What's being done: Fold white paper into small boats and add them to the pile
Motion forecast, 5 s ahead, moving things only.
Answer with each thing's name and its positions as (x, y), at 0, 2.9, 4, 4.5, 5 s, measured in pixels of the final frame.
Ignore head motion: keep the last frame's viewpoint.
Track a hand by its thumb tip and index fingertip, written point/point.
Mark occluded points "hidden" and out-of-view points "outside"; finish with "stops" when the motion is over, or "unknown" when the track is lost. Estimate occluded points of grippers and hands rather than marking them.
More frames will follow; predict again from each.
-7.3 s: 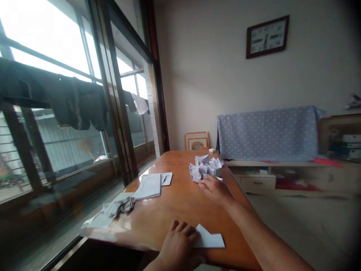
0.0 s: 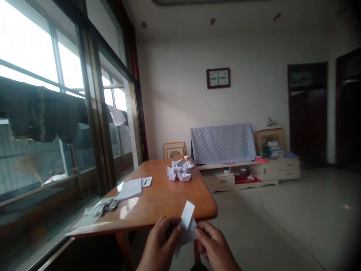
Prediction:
folded white paper: (187, 224) hidden (180, 230) (180, 245) (182, 254)

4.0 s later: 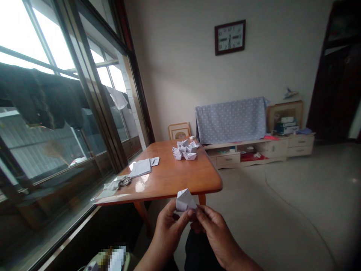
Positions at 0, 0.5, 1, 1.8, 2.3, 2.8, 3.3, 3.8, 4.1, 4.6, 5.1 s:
folded white paper: (186, 201) (186, 214) (188, 220) (192, 222) (190, 217) (190, 217) (187, 214) (184, 211) (184, 220) (187, 217) (192, 226)
left hand: (192, 212)/(189, 213) (194, 221)/(192, 216) (189, 216)/(185, 219) (190, 215)/(187, 221) (189, 212)/(184, 213) (191, 214)/(190, 215) (190, 216)/(189, 225) (183, 216)/(184, 221) (175, 215)/(176, 213) (174, 210)/(175, 201) (192, 227)/(193, 217)
right hand: (199, 209)/(189, 212) (197, 210)/(190, 199) (194, 210)/(193, 216) (192, 214)/(195, 216) (198, 208)/(196, 210) (194, 209)/(194, 214) (192, 212)/(192, 218) (194, 212)/(191, 210) (202, 207)/(197, 196) (199, 210)/(199, 214) (197, 210)/(196, 218)

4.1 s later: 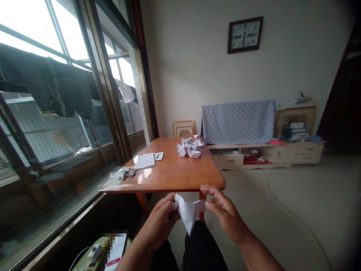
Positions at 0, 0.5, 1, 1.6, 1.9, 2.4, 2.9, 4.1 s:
folded white paper: (188, 212) (191, 210) (196, 218) (197, 220) (197, 220) (197, 222) (199, 220) (195, 210)
left hand: (180, 206)/(182, 205) (179, 202)/(180, 194) (197, 219)/(197, 210) (195, 212)/(191, 210) (196, 210)/(192, 215) (197, 211)/(194, 218) (196, 211)/(193, 217) (182, 197)/(181, 195)
right hand: (207, 201)/(202, 191) (204, 204)/(203, 209) (202, 204)/(200, 212) (203, 207)/(201, 209) (200, 207)/(200, 209) (199, 208)/(200, 211) (199, 206)/(200, 211) (198, 216)/(198, 218)

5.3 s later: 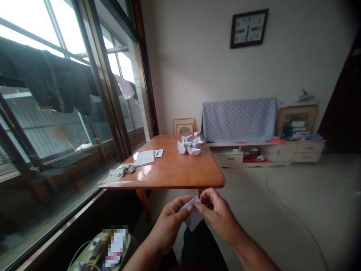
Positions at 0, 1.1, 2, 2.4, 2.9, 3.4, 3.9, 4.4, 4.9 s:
folded white paper: (193, 213) (196, 211) (195, 210) (196, 201) (198, 197) (199, 196) (195, 196) (185, 197) (191, 200)
left hand: (193, 208)/(196, 202) (190, 200)/(194, 206) (186, 199)/(188, 211) (190, 201)/(195, 211) (190, 201)/(195, 215) (194, 204)/(194, 214) (189, 208)/(191, 188) (184, 196)/(192, 195) (184, 196)/(195, 199)
right hand: (197, 204)/(201, 203) (201, 200)/(204, 203) (202, 198)/(201, 203) (204, 193)/(203, 198) (208, 189)/(209, 195) (209, 188)/(210, 194) (203, 188)/(205, 195) (203, 187)/(198, 190) (201, 189)/(200, 196)

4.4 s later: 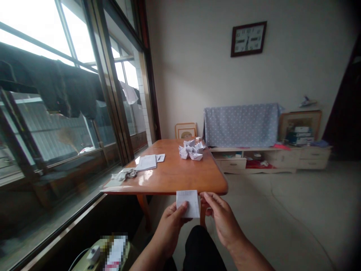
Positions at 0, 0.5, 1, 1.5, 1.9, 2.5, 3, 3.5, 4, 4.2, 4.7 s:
folded white paper: (188, 204) (194, 207) (193, 209) (196, 206) (195, 201) (195, 192) (196, 180) (194, 178) stops
left hand: (187, 202)/(195, 202) (187, 203)/(198, 206) (187, 205)/(194, 214) (187, 205)/(193, 212) (187, 202)/(193, 203) (187, 193)/(184, 188) (193, 189)/(196, 184) (190, 185)/(193, 184) (191, 184)/(191, 186) stops
right hand: (207, 194)/(202, 197) (204, 195)/(203, 203) (203, 198)/(203, 206) (209, 198)/(209, 206) (208, 200)/(208, 207) (203, 197)/(204, 206) (200, 184)/(198, 189) (200, 181)/(198, 182) (200, 181)/(196, 176) (199, 184)/(196, 181) (195, 180)/(194, 178)

